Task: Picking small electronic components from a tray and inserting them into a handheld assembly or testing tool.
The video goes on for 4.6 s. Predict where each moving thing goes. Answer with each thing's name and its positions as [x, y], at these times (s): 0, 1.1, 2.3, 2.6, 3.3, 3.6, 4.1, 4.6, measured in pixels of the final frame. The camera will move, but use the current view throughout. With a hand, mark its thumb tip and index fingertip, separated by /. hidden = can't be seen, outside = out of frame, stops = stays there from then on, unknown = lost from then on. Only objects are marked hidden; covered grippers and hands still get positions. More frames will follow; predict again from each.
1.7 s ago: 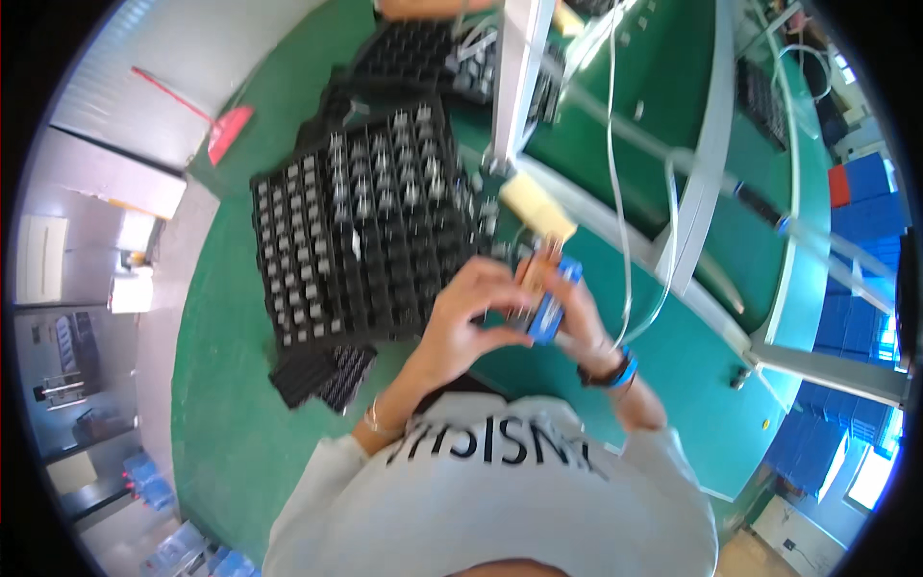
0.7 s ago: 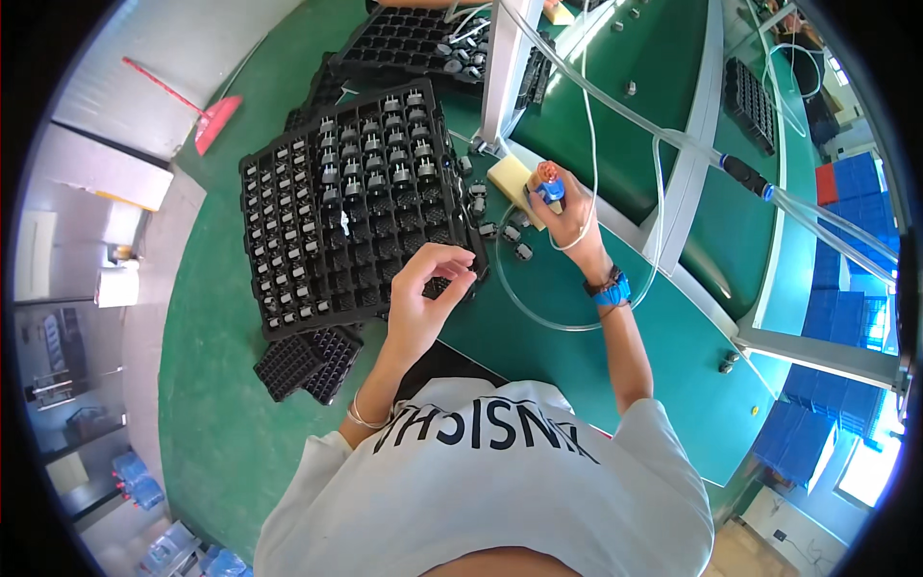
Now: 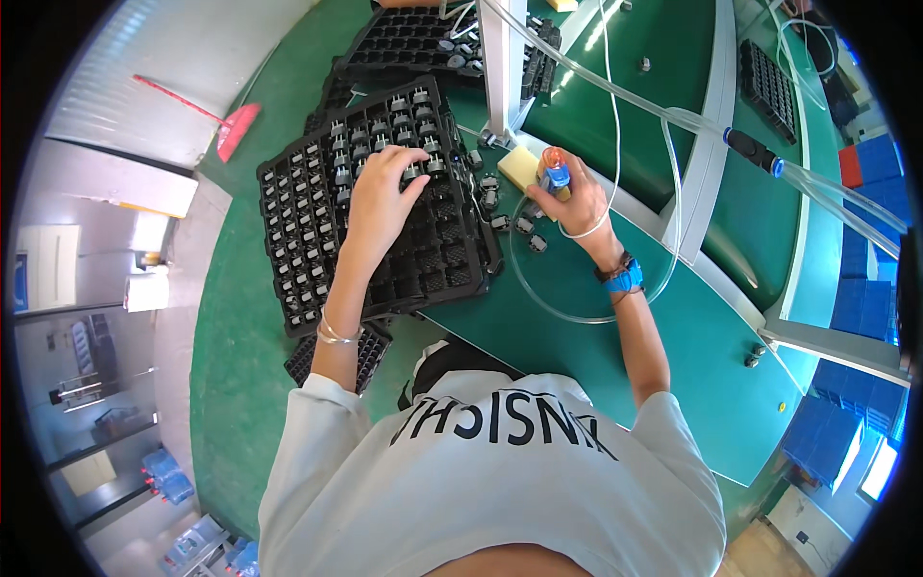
blue-taped handheld pneumatic tool: [555, 169] [547, 167] [550, 171] [546, 173] [563, 190] [561, 198] [565, 204] [583, 161]
small grey plug: hidden hidden hidden hidden [539, 208] [537, 220] [540, 231] hidden
small grey plug: [411, 170] [423, 170] [452, 198] [450, 204] [492, 221] [493, 227] [491, 235] [496, 200]
left hand: [425, 179]/[423, 160] [419, 173]/[419, 162] [443, 196]/[451, 186] [442, 202]/[452, 189] [533, 232]/[516, 211] [538, 237]/[522, 211] [535, 245]/[519, 217] [489, 211]/[496, 194]
right hand: [534, 189]/[556, 150] [536, 179]/[551, 166] [532, 181]/[550, 155] [529, 185]/[548, 154] [574, 175]/[538, 176] [572, 185]/[530, 189] [572, 194]/[530, 197] [574, 171]/[569, 154]

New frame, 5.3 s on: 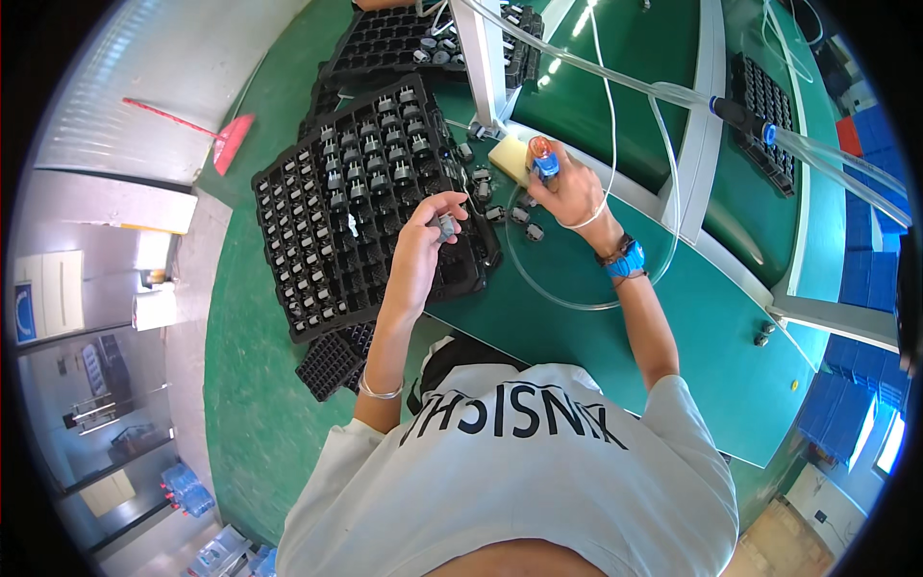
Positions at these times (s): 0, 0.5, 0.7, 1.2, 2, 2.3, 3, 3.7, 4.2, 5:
blue-taped handheld pneumatic tool: [544, 160] [544, 160] [553, 148] [628, 79] [528, 159] [517, 197] [543, 218] [544, 225] [545, 159] [541, 162]
small grey plug: [446, 226] [461, 227] [464, 242] [454, 242] [464, 232] [495, 235] [514, 255] [532, 255] hidden hidden
left hand: [434, 227]/[465, 199] [471, 233]/[470, 206] [476, 246]/[476, 226] [458, 247]/[462, 228] [470, 242]/[463, 214] [495, 248]/[489, 219] [519, 265]/[502, 230] [529, 271]/[518, 238] [479, 252]/[469, 229] [466, 249]/[468, 238]
right hand: [533, 179]/[545, 142] [526, 177]/[544, 140] [540, 148]/[549, 131] [609, 82]/[619, 73] [510, 166]/[518, 144] [533, 163]/[496, 173] [548, 196]/[513, 203] [570, 205]/[519, 210] [539, 166]/[550, 140] [553, 179]/[555, 142]

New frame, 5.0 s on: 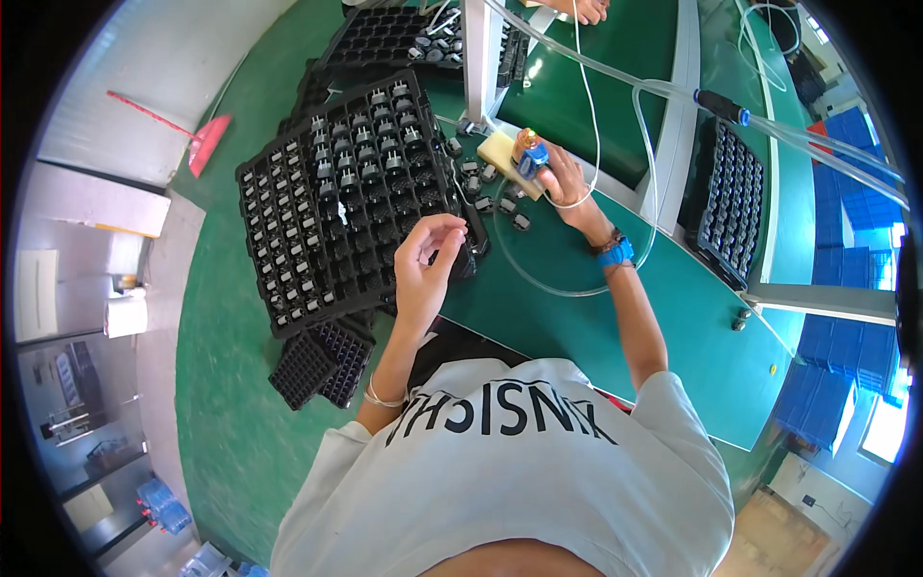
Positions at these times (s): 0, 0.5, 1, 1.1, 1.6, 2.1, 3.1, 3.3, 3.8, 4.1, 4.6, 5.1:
black tray full of plugs: [728, 202] [728, 202] [728, 202] [721, 200] [717, 203] [722, 241] [668, 340] [660, 346] [652, 336] [654, 336] [649, 349] [579, 326]
left hand: [460, 234]/[461, 224] [467, 239]/[472, 232] [623, 404]/[639, 414] [699, 535]/[712, 555] [782, 510]/[781, 516] [664, 246]/[672, 263] [640, 306]/[630, 286] [582, 355]/[589, 358] [578, 346]/[585, 331] [598, 321]/[584, 278] [603, 319]/[596, 292] [472, 286]/[469, 261]
right hand: [539, 172]/[540, 139] [572, 184]/[574, 159] [750, 259]/[756, 258] [742, 250]/[748, 245] [747, 236]/[743, 232] [748, 282]/[736, 269] [709, 364]/[706, 349] [706, 337]/[709, 330] [731, 344]/[737, 338] [711, 366]/[719, 359] [714, 368]/[711, 357] [720, 332]/[709, 316]

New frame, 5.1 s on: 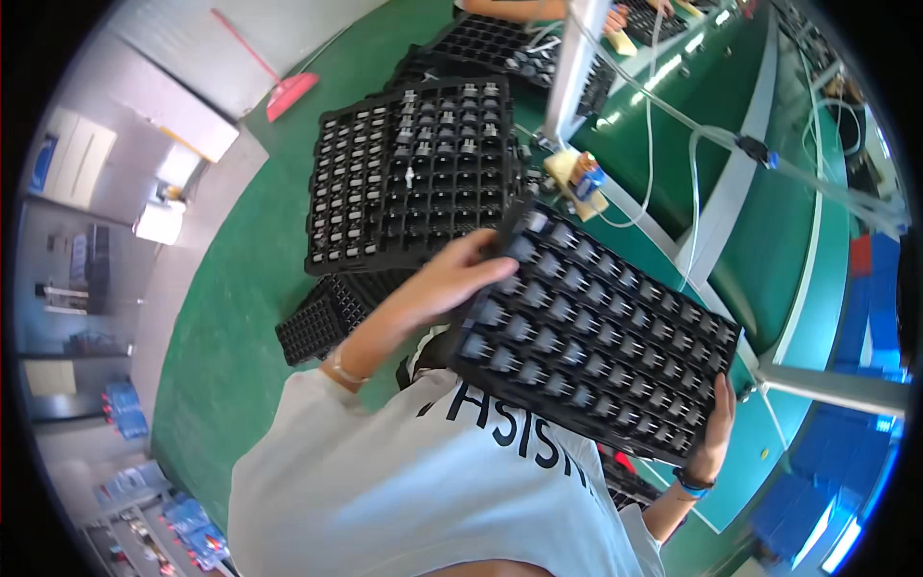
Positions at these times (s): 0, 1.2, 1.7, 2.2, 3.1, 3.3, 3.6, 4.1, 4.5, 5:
blue-taped handheld pneumatic tool: [586, 176] [586, 176] [586, 176] [586, 176] [676, 139] [682, 135] [599, 173] [561, 208] [607, 176] [594, 177]
black tray full of plugs: [596, 335] [450, 159] stops
small grey plug: hidden [505, 249] [500, 245] [494, 241] [496, 234] [498, 227] [526, 217] [534, 238] hidden hidden
left hand: [514, 265]/[515, 248] [416, 312]/[427, 316] [492, 250]/[499, 235] [480, 249]/[489, 234] [487, 242]/[491, 225] [494, 242]/[492, 222] [520, 239]/[516, 213] [537, 260]/[532, 230] [461, 251]/[460, 237] [463, 248]/[467, 234]
right hand: [720, 381]/[713, 366] [571, 97]/[560, 92] [645, 225]/[643, 212] [621, 203]/[632, 176] [662, 132]/[673, 132] [669, 132]/[682, 132] [610, 153]/[592, 154] [563, 214]/[541, 206] [592, 185]/[599, 173] [574, 192]/[595, 164]

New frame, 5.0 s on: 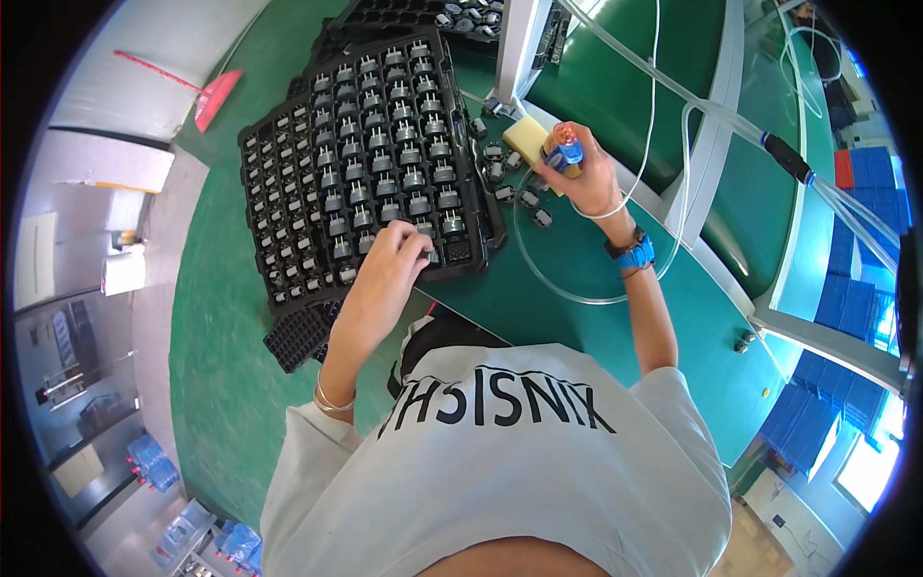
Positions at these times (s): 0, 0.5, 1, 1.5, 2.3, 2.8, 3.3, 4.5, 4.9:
blue-taped handheld pneumatic tool: [567, 150] [565, 148] [649, 82] [547, 183] [581, 146] [567, 147] [570, 145] [531, 187] [528, 224]
small grey plug: [427, 254] [420, 270] [448, 267] [494, 246] hidden hidden hidden [649, 54] [649, 54]
small grey plug: hidden hidden hidden hidden [400, 264] [400, 263] [400, 261] [480, 250] [489, 259]
left hand: [426, 262]/[427, 245] [404, 264]/[415, 252] [441, 278]/[439, 250] [491, 261]/[485, 230] [411, 271]/[406, 253] [397, 271]/[392, 262] [395, 265]/[392, 252] [477, 257]/[473, 229] [492, 268]/[482, 240]
right hand: [543, 165]/[564, 129] [540, 160]/[564, 126] [630, 77]/[646, 72] [563, 150]/[530, 149] [566, 155]/[568, 137] [540, 162]/[563, 128] [542, 152]/[560, 131] [544, 156]/[516, 152] [528, 211]/[499, 197]

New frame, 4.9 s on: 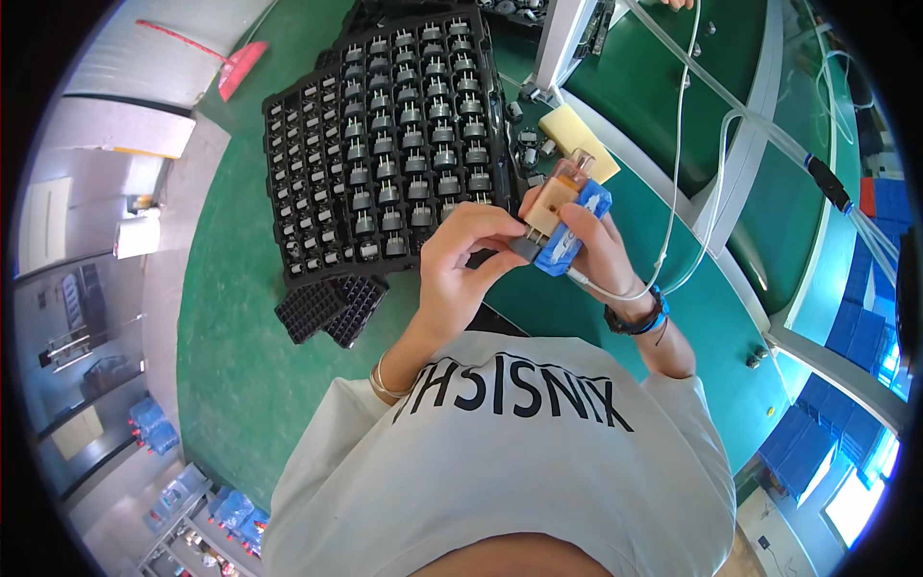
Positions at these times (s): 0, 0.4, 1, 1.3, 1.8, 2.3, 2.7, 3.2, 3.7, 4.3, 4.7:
blue-taped handheld pneumatic tool: [568, 215] [612, 145] [607, 143] [635, 116] [688, 94] [561, 201] [573, 206] [564, 215] [627, 144] [608, 144] [609, 143]
small grey plug: [526, 247] hidden hidden hidden hidden [683, 81] [683, 81] [683, 81] [683, 81] hidden hidden
small grey plug: [395, 245] [397, 245] [395, 236] [408, 239] [489, 229] [521, 243] [522, 247] [525, 244] hidden hidden hidden
left hand: [523, 255]/[517, 226] [394, 257]/[392, 244] [386, 251]/[385, 236] [396, 230]/[408, 221] [485, 239]/[478, 209] [517, 254]/[511, 224] [514, 254]/[510, 223] [524, 256]/[519, 224] [376, 251]/[371, 239] [359, 247]/[354, 246] [337, 230]/[357, 223]
right hand: [566, 202]/[536, 184] [592, 151]/[604, 130] [576, 154]/[607, 122] [621, 110]/[632, 103] [672, 83]/[686, 81] [562, 185]/[530, 178] [581, 180]/[548, 170] [565, 198]/[532, 192] [605, 152]/[616, 129] [583, 154]/[607, 124] [588, 146]/[606, 130]

